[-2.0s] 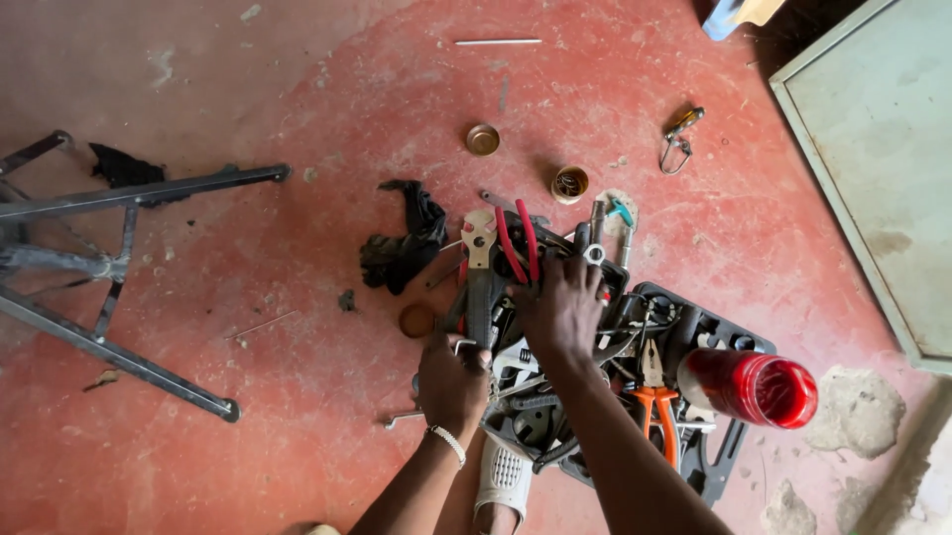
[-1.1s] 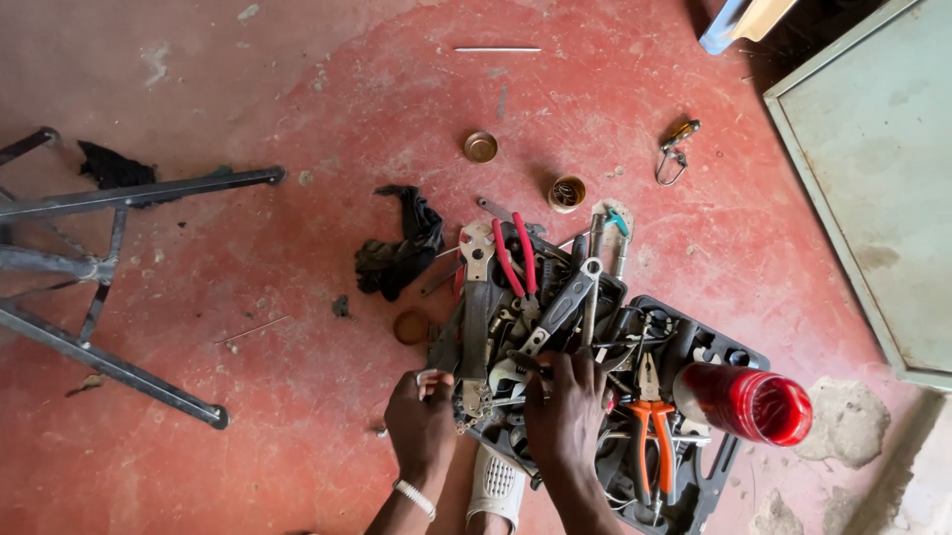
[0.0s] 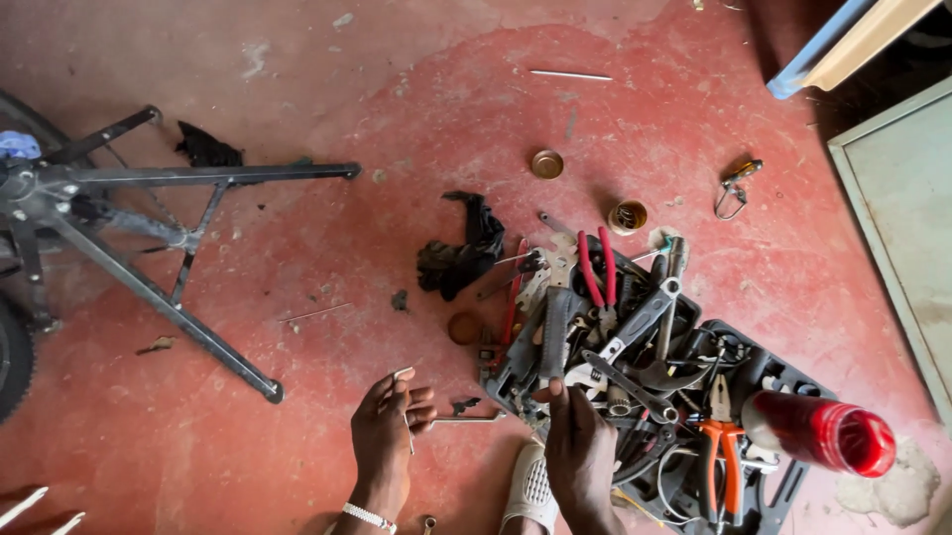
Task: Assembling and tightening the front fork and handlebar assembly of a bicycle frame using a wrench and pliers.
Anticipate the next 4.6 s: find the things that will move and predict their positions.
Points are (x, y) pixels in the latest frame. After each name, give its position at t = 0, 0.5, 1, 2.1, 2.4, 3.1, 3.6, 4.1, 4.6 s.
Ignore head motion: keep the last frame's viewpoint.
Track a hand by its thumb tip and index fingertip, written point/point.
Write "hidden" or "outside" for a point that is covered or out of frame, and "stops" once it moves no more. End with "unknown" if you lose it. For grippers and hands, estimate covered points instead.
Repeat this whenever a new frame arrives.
thin metal hex key: (406, 419) (397, 475) hidden hidden hidden hidden hidden hidden hidden
red pipe wrench: (510, 315) (510, 315) (510, 315) (509, 309) (477, 360) (576, 475) (548, 519) (606, 502) (576, 452)
silver offset ring spanner: (467, 419) (467, 419) (466, 418) (495, 328) (478, 352) outside (673, 534) outside outside
black tool case full of tools: (662, 398) (662, 398) (662, 398) (662, 398) (662, 398) (667, 370) (664, 360) (660, 370) (667, 376)
left hand: (401, 386)/(411, 374) (397, 424)/(416, 426) (429, 434)/(436, 420) (462, 381)/(478, 367) (448, 396)/(459, 399) (505, 355)/(502, 372) (520, 313)/(509, 315) (517, 319)/(504, 329) (518, 369)/(513, 381)
right hand: (555, 390)/(539, 403) (452, 483)/(457, 497) (476, 471)/(488, 467) (493, 334)/(507, 341) (473, 358)/(476, 366) outside (586, 499)/(587, 478) (602, 488)/(597, 463) outside/(581, 532)

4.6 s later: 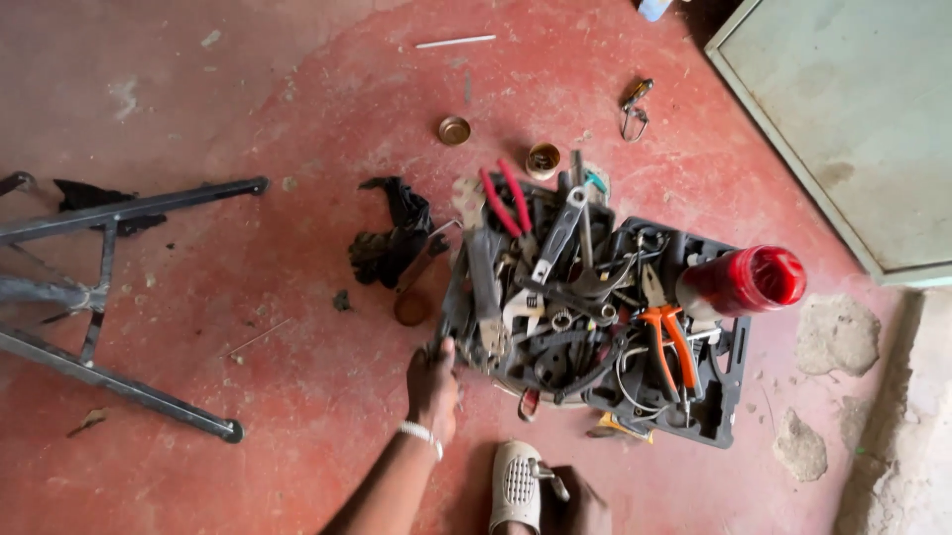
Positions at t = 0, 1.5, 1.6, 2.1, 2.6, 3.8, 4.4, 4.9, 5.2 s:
thin metal hex key: hidden (338, 255) (337, 248) (367, 220) (349, 173) outside outside outside outside
silver offset ring spanner: (552, 479) hidden hidden hidden hidden outside outside hidden hidden
black tool case full of tools: (595, 309) (625, 248) (625, 248) (625, 248) hidden hidden hidden hidden hidden
left hand: (449, 340)/(448, 353) (343, 249)/(361, 247) (335, 225)/(355, 228) (359, 193)/(382, 206) (364, 153)/(389, 163) outside outside outside outside
right hand: (547, 488)/(549, 473) (392, 234)/(401, 248) (399, 230)/(398, 246) (452, 250)/(454, 262) (443, 116)/(434, 126) outside outside outside outside

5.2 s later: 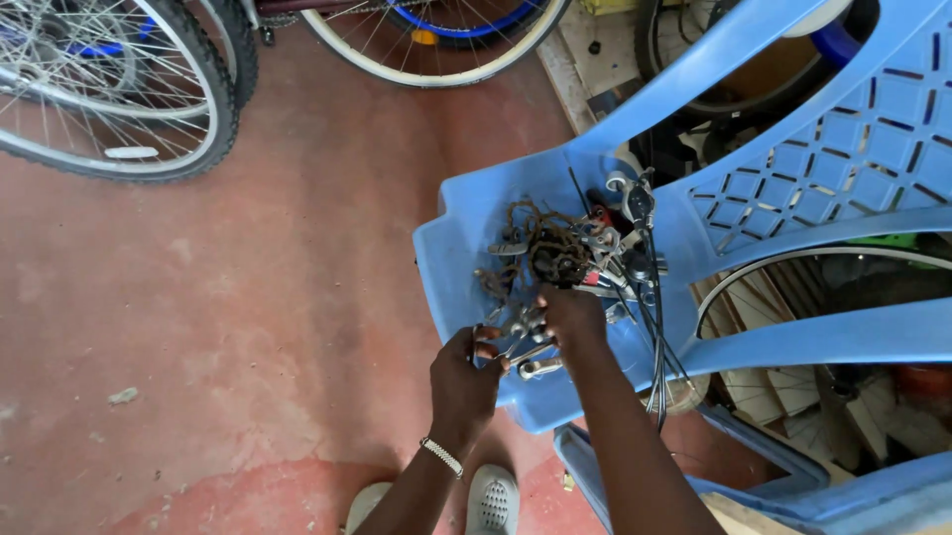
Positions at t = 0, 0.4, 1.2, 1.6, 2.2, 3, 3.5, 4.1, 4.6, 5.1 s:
thin metal hex key: (473, 345) (459, 345) (373, 492) outside hidden hidden hidden hidden hidden hidden
small silver combination wrench: (525, 322) (569, 332) (435, 509) outside hidden hidden hidden hidden hidden hidden
left hand: (500, 360)/(498, 338) (474, 352)/(487, 339) (394, 502)/(423, 472) outside unknown
right hand: (543, 296)/(542, 308) (581, 321)/(576, 324) (430, 523)/outside outside unknown

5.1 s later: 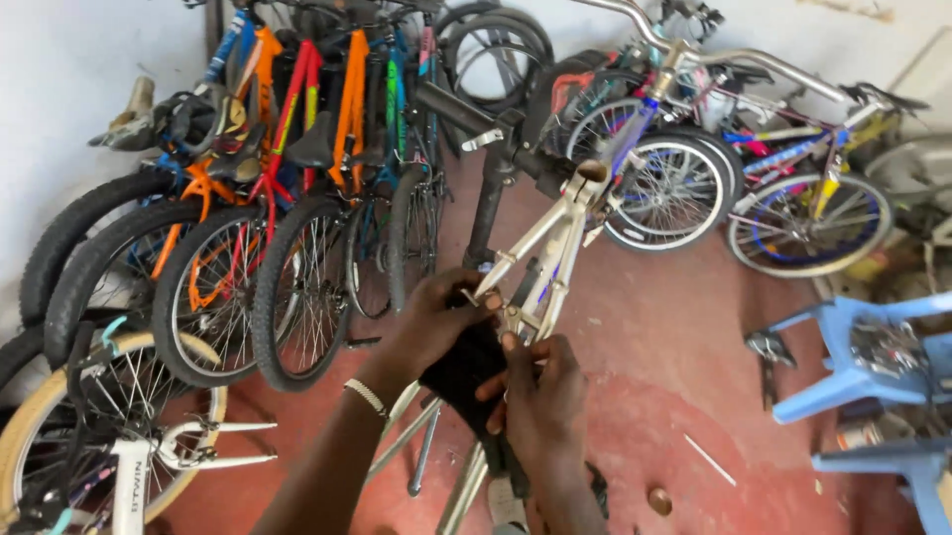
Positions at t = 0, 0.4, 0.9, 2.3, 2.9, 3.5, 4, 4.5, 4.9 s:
thin metal hex key: (470, 297) (469, 306) (467, 317) (451, 292) (460, 296) (467, 295) (478, 304) stops
left hand: (489, 312)/(490, 292) (492, 318)/(496, 308) (497, 323)/(499, 300) (451, 273)/(450, 273) (466, 281)/(468, 302) (476, 280)/(479, 287) (495, 297)/(490, 294) stops
right hand: (513, 341)/(521, 367) (499, 346)/(502, 382) (509, 338)/(521, 375) (520, 339)/(511, 357) (519, 344)/(518, 361) (515, 350)/(523, 375) (508, 347)/(508, 381) (519, 337)/(542, 359) (552, 321)/(541, 342)

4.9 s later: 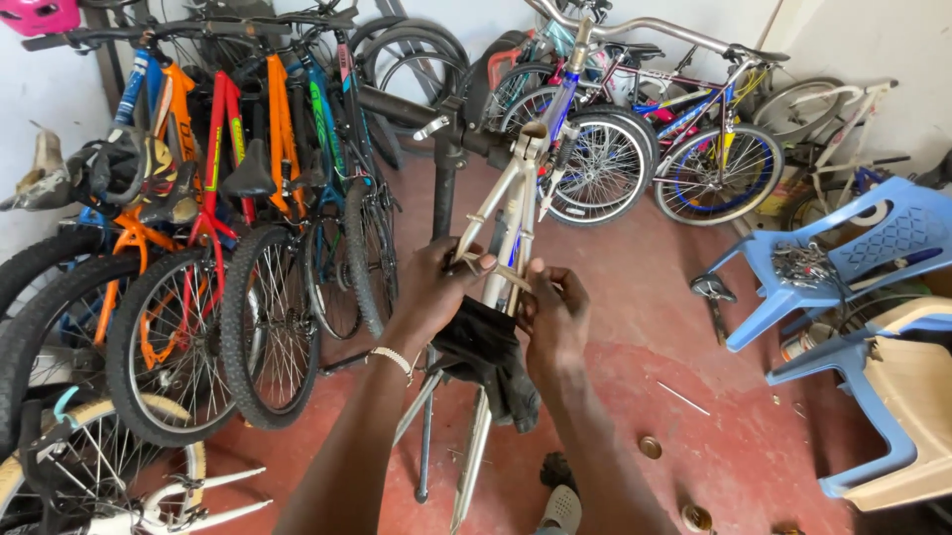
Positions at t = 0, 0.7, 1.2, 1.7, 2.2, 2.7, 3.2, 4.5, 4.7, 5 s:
thin metal hex key: (470, 263) (465, 269) (465, 269) (452, 253) (451, 251) (455, 250) (456, 256) (465, 261) hidden hidden
small silver combination wrench: (513, 278) (516, 255) (516, 259) (494, 246) (503, 276) (487, 291) (492, 294) (520, 249) (531, 252) (574, 263)
left hand: (491, 252)/(478, 248) (485, 262)/(470, 243) (486, 260)/(473, 245) (460, 244)/(468, 247) (464, 241)/(464, 241) (467, 246)/(463, 249) (467, 252)/(464, 253) (484, 257)/(480, 254) (499, 276)/(492, 273) (516, 286)/(505, 288)
right hand: (540, 260)/(534, 282) (570, 174)/(530, 200) (538, 234)/(535, 252) (506, 204)/(509, 219) (539, 266)/(535, 273) (493, 307)/(479, 330) (499, 311)/(496, 340) (548, 208)/(541, 230) (563, 217)/(549, 234) (627, 222)/(596, 242)

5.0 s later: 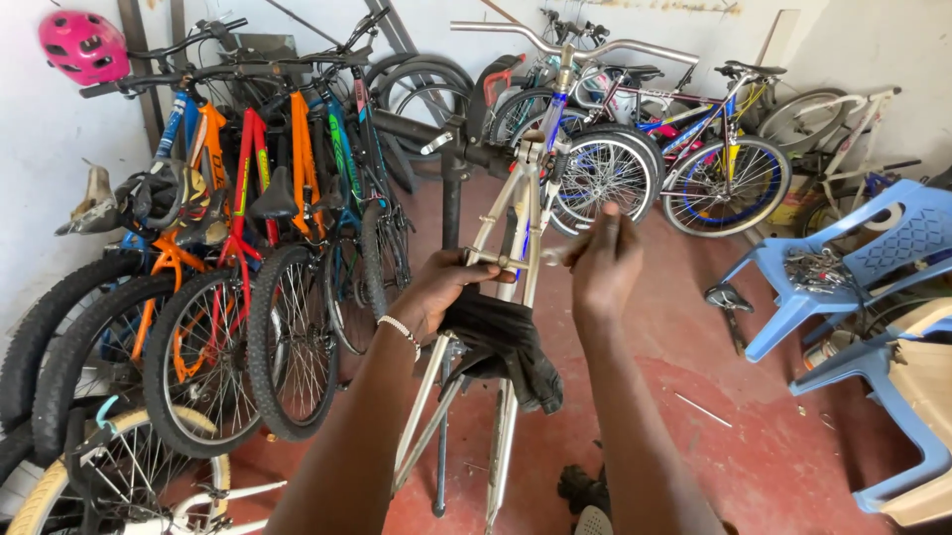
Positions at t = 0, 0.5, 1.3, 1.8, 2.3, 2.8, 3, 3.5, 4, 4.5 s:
thin metal hex key: hidden hidden hidden (469, 247) (500, 249) (516, 256) (515, 251) (472, 269) (567, 280) (710, 453)
small silver combination wrench: (564, 254) hidden hidden hidden (560, 281) (550, 299) (548, 293) (561, 283) (607, 364) (739, 459)
left hand: (511, 274)/(502, 278) (497, 262)/(478, 271) (438, 256)/(442, 248) (500, 230)/(496, 237) (525, 242)/(513, 246) (533, 242)/(525, 246) (532, 244)/(529, 250) (478, 273)/(488, 271) (580, 300)/(580, 274) (701, 470)/(717, 457)
right hand: (609, 213)/(584, 234) (514, 270)/(507, 271) (492, 257)/(480, 257) (515, 235)/(499, 236) (527, 245)/(508, 245) (513, 250)/(515, 260) (515, 249)/(508, 259) (574, 243)/(562, 242) (641, 346)/(626, 339) (730, 457)/(717, 462)

